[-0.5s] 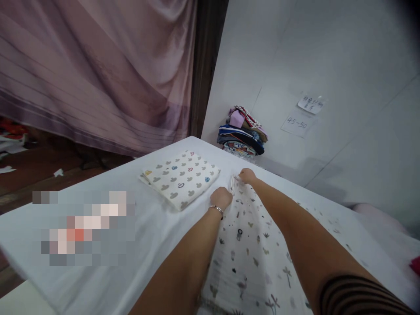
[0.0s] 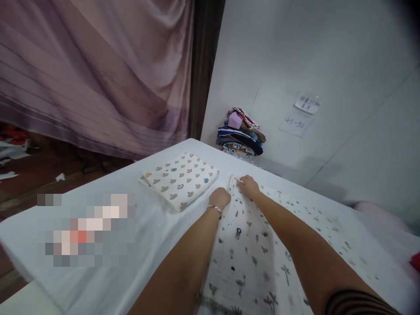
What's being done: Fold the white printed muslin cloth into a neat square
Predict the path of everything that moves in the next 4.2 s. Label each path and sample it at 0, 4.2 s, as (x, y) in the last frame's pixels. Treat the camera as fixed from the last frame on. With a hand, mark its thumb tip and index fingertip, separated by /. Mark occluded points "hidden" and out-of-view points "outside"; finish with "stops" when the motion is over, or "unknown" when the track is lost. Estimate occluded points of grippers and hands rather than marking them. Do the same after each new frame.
white printed muslin cloth: (269, 249) (298, 266)
left hand: (226, 196)/(226, 196) (275, 194)/(270, 191)

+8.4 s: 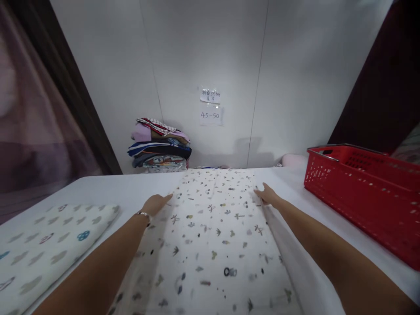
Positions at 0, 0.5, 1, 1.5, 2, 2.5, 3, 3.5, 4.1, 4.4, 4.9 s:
white printed muslin cloth: (213, 229) (212, 239) (221, 233) (224, 252) (222, 248) (220, 248) (222, 245) (222, 244) (223, 247) (222, 248) (222, 252)
left hand: (172, 195)/(165, 204) (140, 260)/(133, 258) unknown
right hand: (253, 191)/(263, 183) (281, 277)/(282, 241) (304, 291)/(296, 255) outside outside outside outside/(239, 313) (248, 314)/(239, 310) outside outside outside

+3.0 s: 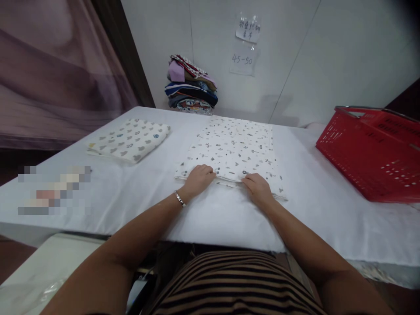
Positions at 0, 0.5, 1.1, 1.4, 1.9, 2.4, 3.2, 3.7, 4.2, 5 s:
left hand: (214, 177)/(213, 179) (213, 176)/(212, 178) (213, 183)/(212, 183) (211, 179)/(212, 181) (208, 184)/(212, 185) (208, 185)/(212, 186) (174, 181)/(178, 179) (169, 183)/(171, 184) (166, 180)/(168, 183) (168, 181)/(171, 180)
right hand: (245, 184)/(240, 182) (245, 183)/(240, 183) (243, 190)/(239, 188) (245, 188)/(239, 186) (253, 194)/(241, 191) (223, 188)/(219, 188) (223, 191)/(216, 188) stops

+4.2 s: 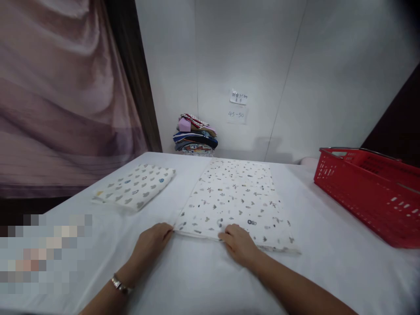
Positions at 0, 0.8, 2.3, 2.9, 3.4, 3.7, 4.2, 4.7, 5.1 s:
left hand: (170, 230)/(172, 232) (172, 231)/(175, 228) (232, 242)/(236, 237) (293, 246)/(290, 245) (293, 238)/(291, 243) (291, 234)/(291, 238) (289, 232)/(289, 233) (292, 238)/(294, 239) (295, 239)/(295, 242)
right hand: (226, 240)/(220, 240) (227, 242)/(220, 239) (309, 243)/(304, 239) (300, 249)/(302, 252) (301, 246)/(298, 247) (301, 246)/(298, 248) (299, 238)/(297, 238) (298, 241)/(295, 241) (302, 244)/(301, 244)

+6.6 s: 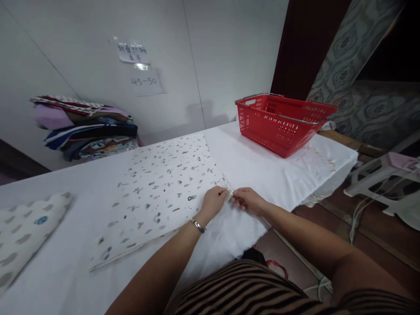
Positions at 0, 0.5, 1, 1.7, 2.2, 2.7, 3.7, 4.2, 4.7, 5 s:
white printed muslin cloth: (163, 186) (166, 188) (171, 184) (171, 188) (171, 190) (176, 189) (166, 193) stops
left hand: (226, 191)/(229, 197) (230, 199)/(235, 198) (205, 217)/(213, 207) (93, 274)/(105, 254) (90, 278)/(105, 261) (104, 278)/(114, 263) (116, 272)/(124, 267) (119, 262)/(126, 258) (122, 259)/(125, 259) (122, 256)/(123, 260)
right hand: (233, 194)/(233, 198) (233, 192)/(233, 198) (235, 195)/(237, 198) (236, 196)/(240, 201) (239, 194)/(244, 197) (244, 196)/(250, 194) (187, 232)/(188, 233) (187, 226)/(185, 226) (182, 232)/(177, 229) (171, 231)/(170, 230)

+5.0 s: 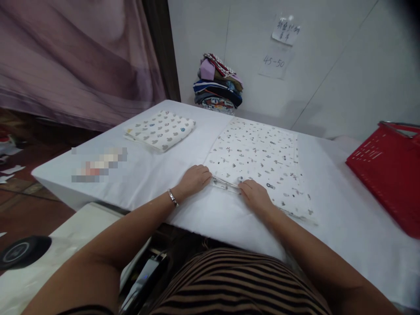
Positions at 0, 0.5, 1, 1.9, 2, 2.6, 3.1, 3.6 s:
left hand: (211, 178)/(208, 180) (219, 189)/(219, 190) (226, 189)/(221, 193) (222, 192)/(222, 191) (218, 190)/(219, 191) (211, 188)/(215, 188) (206, 186)/(213, 184) (199, 187)/(204, 186)
right hand: (241, 189)/(238, 188) (242, 187)/(239, 187) (242, 189)/(240, 187) (240, 194)/(235, 192) (240, 194)/(236, 192) (234, 193)/(229, 187) (228, 189)/(224, 186) (229, 191)/(225, 190)

